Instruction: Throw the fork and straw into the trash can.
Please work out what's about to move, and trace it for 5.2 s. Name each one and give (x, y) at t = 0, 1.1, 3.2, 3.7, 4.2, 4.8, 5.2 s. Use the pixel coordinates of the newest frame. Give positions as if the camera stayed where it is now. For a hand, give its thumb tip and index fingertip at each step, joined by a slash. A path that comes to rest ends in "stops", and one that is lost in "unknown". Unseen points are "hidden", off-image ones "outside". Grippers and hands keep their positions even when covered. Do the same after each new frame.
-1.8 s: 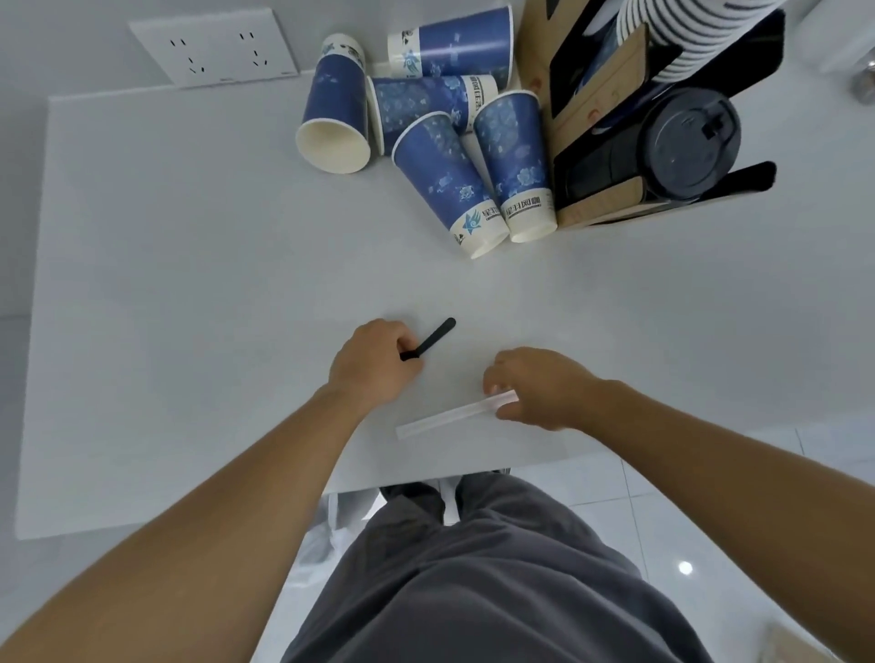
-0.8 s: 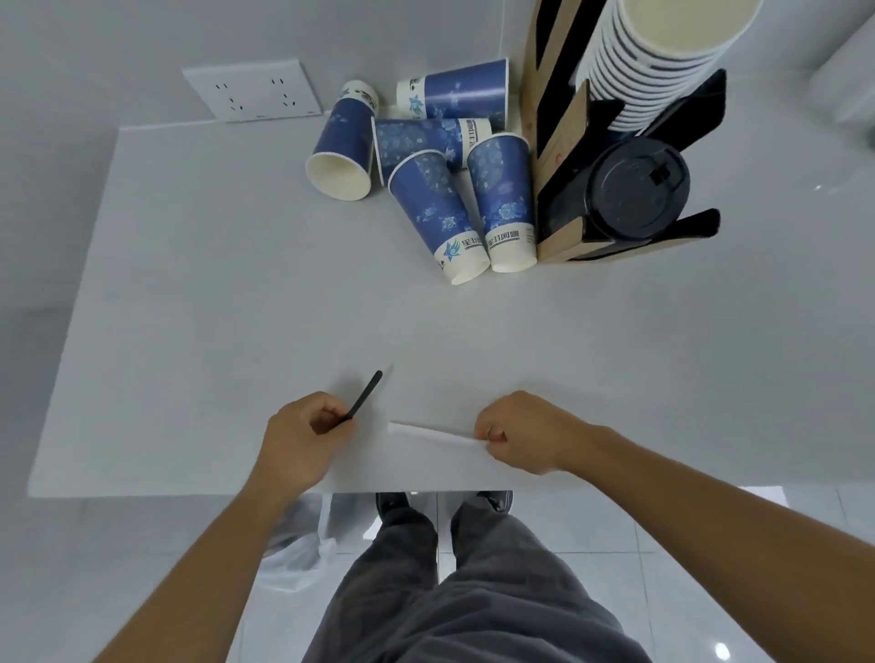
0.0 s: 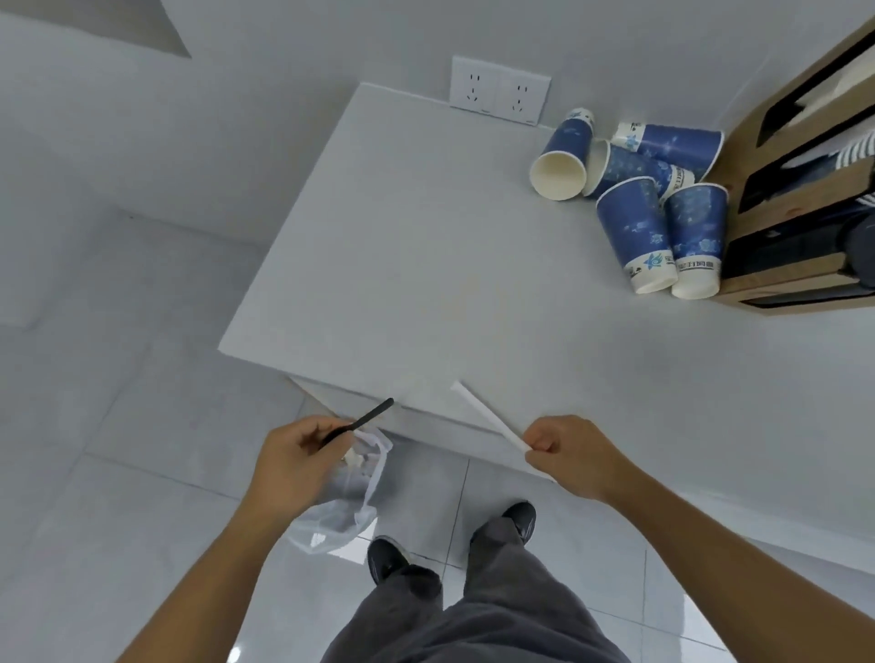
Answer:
black plastic fork: (355, 424) (230, 577) (361, 499) (353, 498) (345, 496) stops
white wrapped straw: (498, 422) (337, 503) (348, 474) (352, 480) (357, 485) stops
left hand: (353, 437)/(361, 437) (197, 584)/(202, 582) (338, 508)/(329, 503) unknown
right hand: (536, 456)/(529, 458) (361, 510)/(358, 513) (352, 478)/(348, 479) unknown

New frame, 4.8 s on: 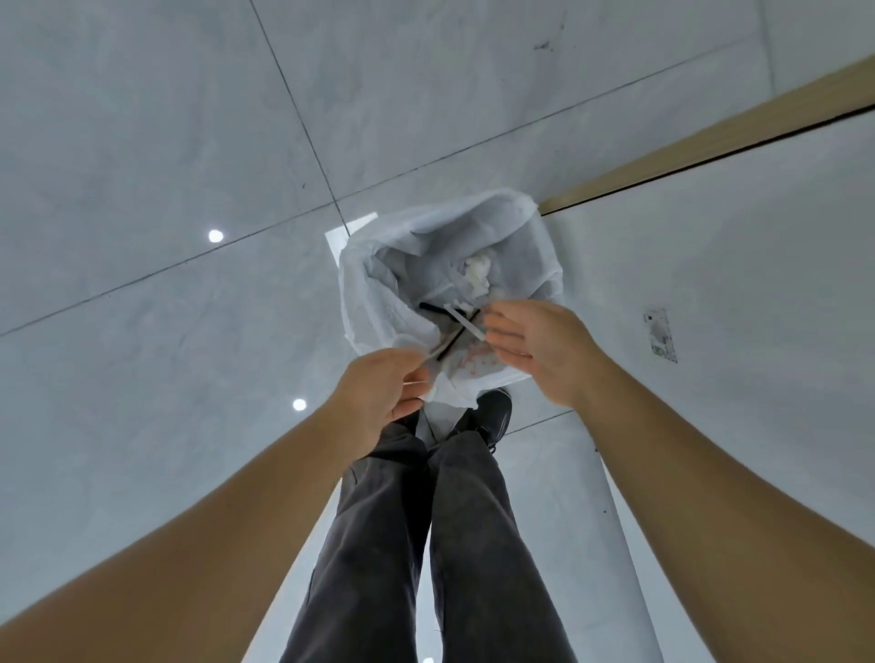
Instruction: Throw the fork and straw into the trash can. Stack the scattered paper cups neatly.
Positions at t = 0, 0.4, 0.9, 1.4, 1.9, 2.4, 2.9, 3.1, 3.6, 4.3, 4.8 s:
left hand: (423, 356)/(427, 360) (389, 417)/(402, 420) (345, 609)/(401, 571) unknown
right hand: (494, 307)/(489, 308) (607, 382)/(581, 380) outside unknown

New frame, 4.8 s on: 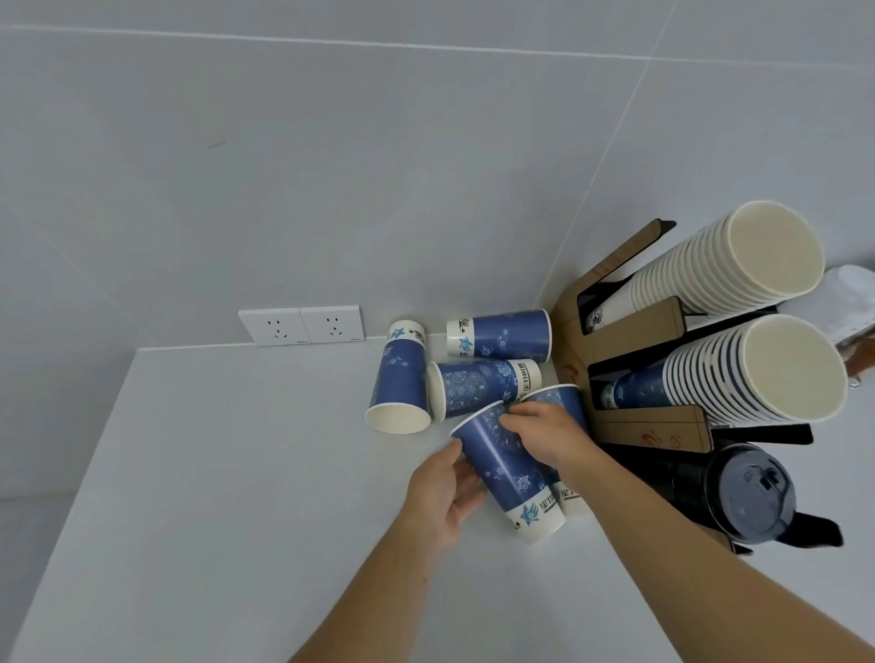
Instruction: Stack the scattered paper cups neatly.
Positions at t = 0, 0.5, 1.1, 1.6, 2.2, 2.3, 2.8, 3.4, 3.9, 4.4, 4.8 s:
blue paper cup: (506, 469) (470, 508) (415, 542) (416, 543) (426, 553) stops
blue paper cup: (401, 379) (401, 379) (401, 379) (401, 379) (401, 379) (401, 379) (401, 378) (384, 384) (368, 397) (363, 368) (400, 323)
left hand: (464, 444)/(476, 446) (428, 481)/(436, 479) (365, 543)/(387, 527) (359, 543)/(382, 528) (344, 525)/(356, 509) (335, 502)/(347, 490) (357, 423)/(361, 411) (352, 418)/(360, 405) (311, 429)/(324, 403) (268, 412)/(291, 390) (231, 379)/(273, 343)
right hand: (499, 418)/(495, 417) (493, 446)/(485, 458) (462, 531)/(442, 525) (457, 535)/(438, 532) (470, 473)/(452, 466) (458, 443)/(445, 437) (411, 404)/(410, 386) (396, 394)/(384, 386) (394, 389)/(366, 381) (406, 387)/(352, 379) (469, 364)/(424, 273)

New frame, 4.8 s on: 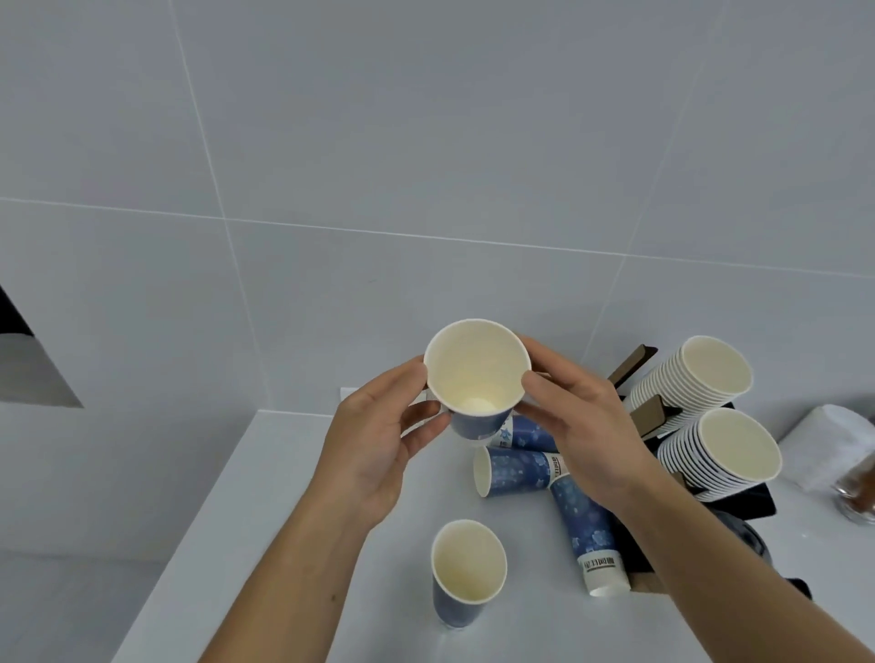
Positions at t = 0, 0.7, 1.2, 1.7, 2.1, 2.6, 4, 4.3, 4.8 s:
blue paper cup: (477, 379) (486, 454) (484, 520) (473, 550) (473, 554) (472, 553) (474, 569) stops
left hand: (424, 367)/(441, 356) (440, 415)/(455, 409) (443, 496)/(445, 482) (435, 545)/(447, 521) (442, 547)/(448, 523) (442, 546)/(446, 525) (475, 458)/(488, 450) (481, 459)/(494, 449) (485, 451)/(493, 449)
right hand: (520, 376)/(503, 336) (535, 426)/(522, 402) (527, 504)/(516, 489) (508, 541)/(495, 534) (509, 543)/(500, 529) (511, 539)/(499, 524) (504, 477)/(512, 458) (499, 479)/(514, 454) (500, 476)/(520, 451)

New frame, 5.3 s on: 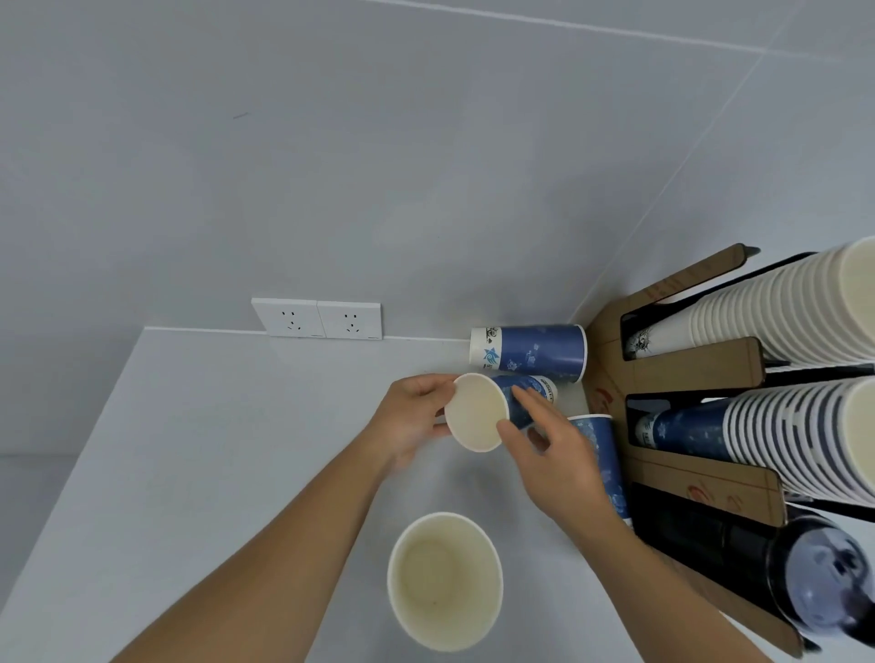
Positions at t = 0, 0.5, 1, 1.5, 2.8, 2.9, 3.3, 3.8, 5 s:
blue paper cup: (498, 407) (504, 409) (542, 435) (507, 594) (444, 606) (445, 599) (436, 590) (434, 587) (442, 578)
left hand: (452, 387)/(467, 384) (457, 378)/(479, 371) (444, 422)/(486, 372) (368, 500)/(414, 437) (383, 620)/(390, 596) (390, 623)/(397, 602) (393, 603)/(399, 558) (392, 592)/(395, 565) (413, 468)/(427, 478)
right hand: (502, 423)/(516, 385) (546, 406)/(530, 371) (616, 414)/(589, 402) (659, 530)/(626, 467) (505, 541)/(485, 532) (503, 547)/(484, 525) (490, 550)/(472, 539) (484, 540)/(469, 533) (591, 516)/(590, 498)

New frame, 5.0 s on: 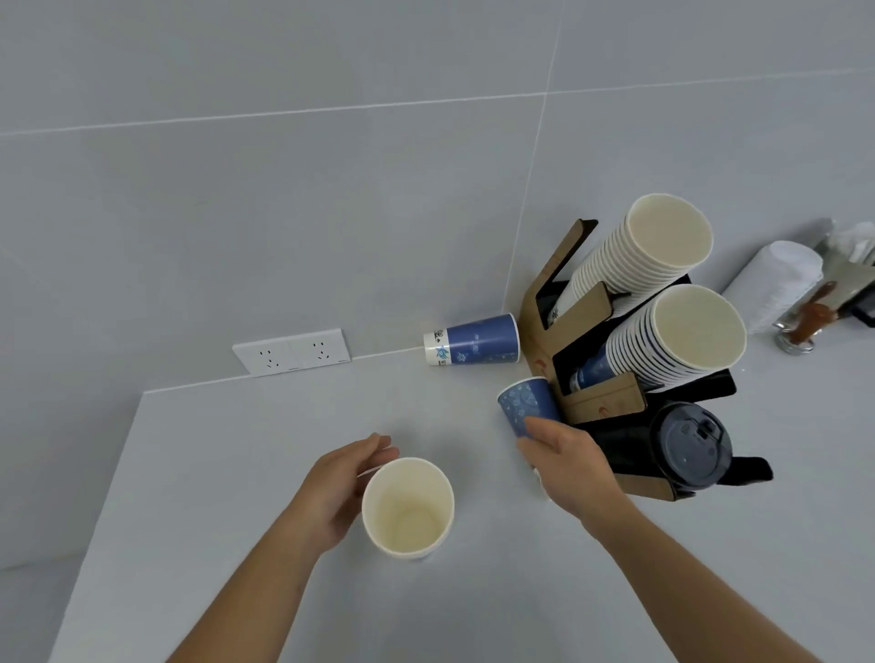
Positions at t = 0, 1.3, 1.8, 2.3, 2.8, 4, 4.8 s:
blue paper cup: (535, 418) (501, 430) (489, 423) (465, 383) (452, 361) (365, 536) (393, 542)
left hand: (381, 440)/(396, 448) (470, 405)/(473, 423) (457, 394)/(466, 412) (436, 353)/(445, 356) (414, 319)/(425, 323) (323, 466)/(333, 445) (367, 509)/(376, 489)
right hand: (524, 444)/(528, 436) (508, 435)/(517, 397) (501, 430)/(504, 395) (495, 363)/(493, 347) (504, 318)/(483, 309) (448, 451)/(432, 435) (449, 488)/(441, 470)

